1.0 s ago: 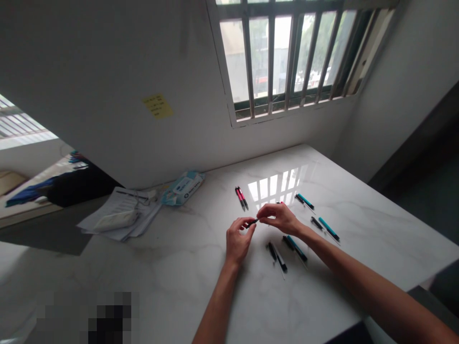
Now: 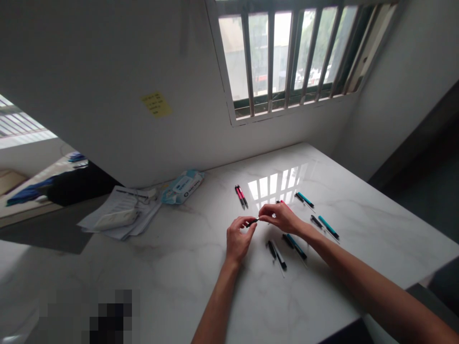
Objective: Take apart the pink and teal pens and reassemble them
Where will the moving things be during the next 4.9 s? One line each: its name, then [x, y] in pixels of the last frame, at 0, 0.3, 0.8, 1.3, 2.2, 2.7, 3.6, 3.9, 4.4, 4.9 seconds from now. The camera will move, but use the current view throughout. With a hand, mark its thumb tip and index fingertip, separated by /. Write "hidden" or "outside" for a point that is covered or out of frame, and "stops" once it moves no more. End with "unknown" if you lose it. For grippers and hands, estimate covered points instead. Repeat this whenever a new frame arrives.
black pen grip section: [251, 223] [252, 223] [253, 224] [252, 222] [243, 214] [245, 214] [252, 218] [255, 220] [248, 216] [247, 216]
silver pen barrel: hidden hidden hidden hidden [278, 217] [259, 227] [251, 231] [254, 228] [249, 227] [246, 228]
thin pen ink refill: hidden hidden hidden hidden hidden hidden [280, 227] [276, 221] [272, 214] [272, 212]
left hand: [256, 223]/[256, 220] [256, 223]/[256, 220] [258, 224]/[258, 221] [257, 223]/[258, 222] [252, 218]/[248, 212] [253, 219]/[252, 215] [258, 222]/[256, 216] [261, 223]/[260, 219] [253, 220]/[251, 214] [252, 219]/[250, 214]
right hand: [259, 219]/[259, 219] [259, 220]/[259, 219] [260, 221]/[260, 222] [261, 222]/[264, 227] [285, 224]/[266, 204] [266, 234]/[248, 216] [263, 213]/[261, 213] [260, 219]/[258, 219] [274, 213]/[278, 213] [279, 216]/[280, 218]

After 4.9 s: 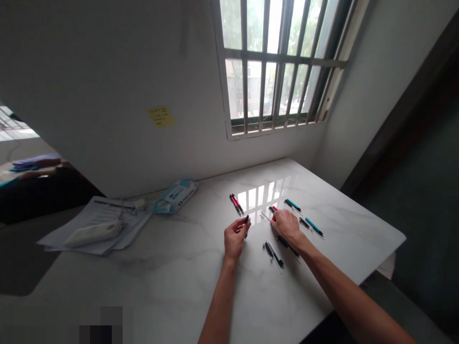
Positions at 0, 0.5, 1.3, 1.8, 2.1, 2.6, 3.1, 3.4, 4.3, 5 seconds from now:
black pen grip section: [247, 220] [247, 221] [240, 219] [247, 222] [252, 225] [252, 224] [251, 223] [252, 220] [261, 213] [259, 217]
silver pen barrel: [247, 230] [249, 226] [243, 229] [245, 227] [248, 228] [248, 229] [247, 228] [246, 228] [235, 223] [238, 223]
thin pen ink refill: [267, 218] [265, 204] [246, 216] [252, 214] [261, 215] [260, 214] [256, 217] [257, 216] [249, 218] [248, 220]
left hand: [252, 222]/[249, 218] [253, 223]/[251, 219] [246, 221]/[244, 217] [251, 224]/[250, 220] [255, 226]/[254, 223] [255, 225]/[253, 222] [255, 224]/[253, 221] [255, 223]/[254, 221] [240, 223]/[242, 220] [240, 224]/[243, 221]
right hand: [274, 221]/[274, 223] [261, 210]/[260, 207] [252, 222]/[252, 222] [264, 204]/[264, 202] [268, 202]/[270, 199] [266, 204]/[268, 200] [259, 211]/[259, 204] [252, 223]/[253, 220] [261, 215]/[256, 212] [259, 220]/[253, 217]

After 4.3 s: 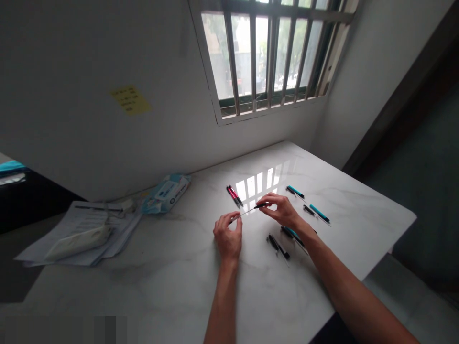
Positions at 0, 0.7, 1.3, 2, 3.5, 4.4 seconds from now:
black pen grip section: [262, 205] [259, 209] [256, 214] [254, 215] [253, 216] [253, 199]
silver pen barrel: [234, 218] [237, 218] [246, 217] [244, 218] [244, 218] [244, 195]
right hand: [261, 208]/[256, 205] [259, 213]/[253, 211] [254, 217]/[251, 215] [254, 216]/[255, 214] [257, 214]/[259, 219] [255, 199]/[252, 195]

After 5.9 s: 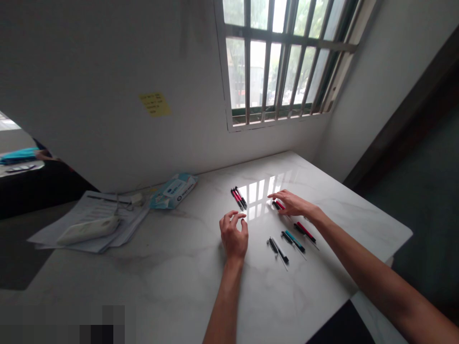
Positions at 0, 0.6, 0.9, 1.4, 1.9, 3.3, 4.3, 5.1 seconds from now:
black pen grip section: [275, 204] [259, 215] [245, 223] [247, 220] [250, 220] [251, 222] [253, 222] [246, 215]
left hand: [241, 221]/[246, 216] [254, 216]/[251, 214] [255, 219]/[252, 217] [252, 218]/[251, 218] [253, 220]/[252, 219] [256, 222]/[256, 221] [259, 222]/[258, 221] [252, 216]/[250, 213]
right hand: [281, 211]/[267, 198] [261, 222]/[250, 205] [264, 212]/[256, 197] [265, 201]/[263, 198] [257, 216]/[256, 211] [259, 218]/[259, 220] [259, 219]/[263, 225] [286, 209]/[284, 206]

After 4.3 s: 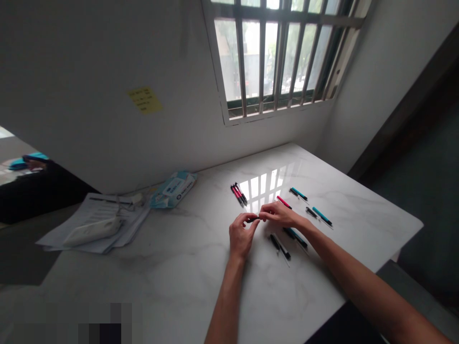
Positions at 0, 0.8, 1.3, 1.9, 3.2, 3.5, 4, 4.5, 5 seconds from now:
black pen grip section: [252, 219] [245, 212] [248, 211] [250, 213] [257, 218] stops
pink pen barrel: [285, 203] [284, 201] [260, 212] [255, 217] stops
thin pen ink refill: hidden hidden [281, 202] [281, 202] [280, 201] [279, 200] [265, 196] [261, 204] [260, 203]
left hand: [259, 218]/[258, 218] [251, 213]/[249, 210] [256, 214]/[254, 209] [258, 215]/[255, 210] [262, 219]/[261, 214] stops
right hand: [259, 215]/[263, 221] [288, 204]/[285, 201] [264, 217]/[262, 214] [283, 207]/[283, 204] [287, 208]/[287, 206] [284, 199]/[283, 201] [265, 197]/[264, 195] [270, 199]/[272, 196] [272, 196]/[268, 194]

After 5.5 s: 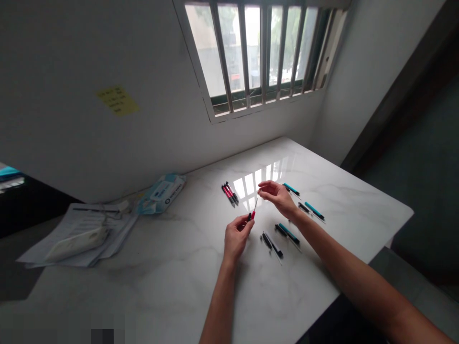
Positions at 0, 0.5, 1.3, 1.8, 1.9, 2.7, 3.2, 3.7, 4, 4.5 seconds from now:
black pen grip section: [249, 218] [249, 218] [270, 181] [264, 197] [264, 199] [258, 210] [255, 211] stops
pink pen barrel: [250, 219] [250, 219] [246, 217] [241, 219] stops
left hand: [255, 220]/[255, 216] [255, 220]/[254, 216] [249, 218]/[248, 214] [243, 218]/[245, 214] [243, 219]/[245, 214] stops
right hand: [260, 194]/[259, 187] [256, 201]/[254, 193] [268, 185]/[269, 182] [263, 201]/[259, 195] [264, 202]/[258, 197] [257, 213]/[252, 210] [258, 212]/[257, 211] [256, 212]/[258, 213] [258, 215]/[257, 211] [256, 212]/[257, 213]

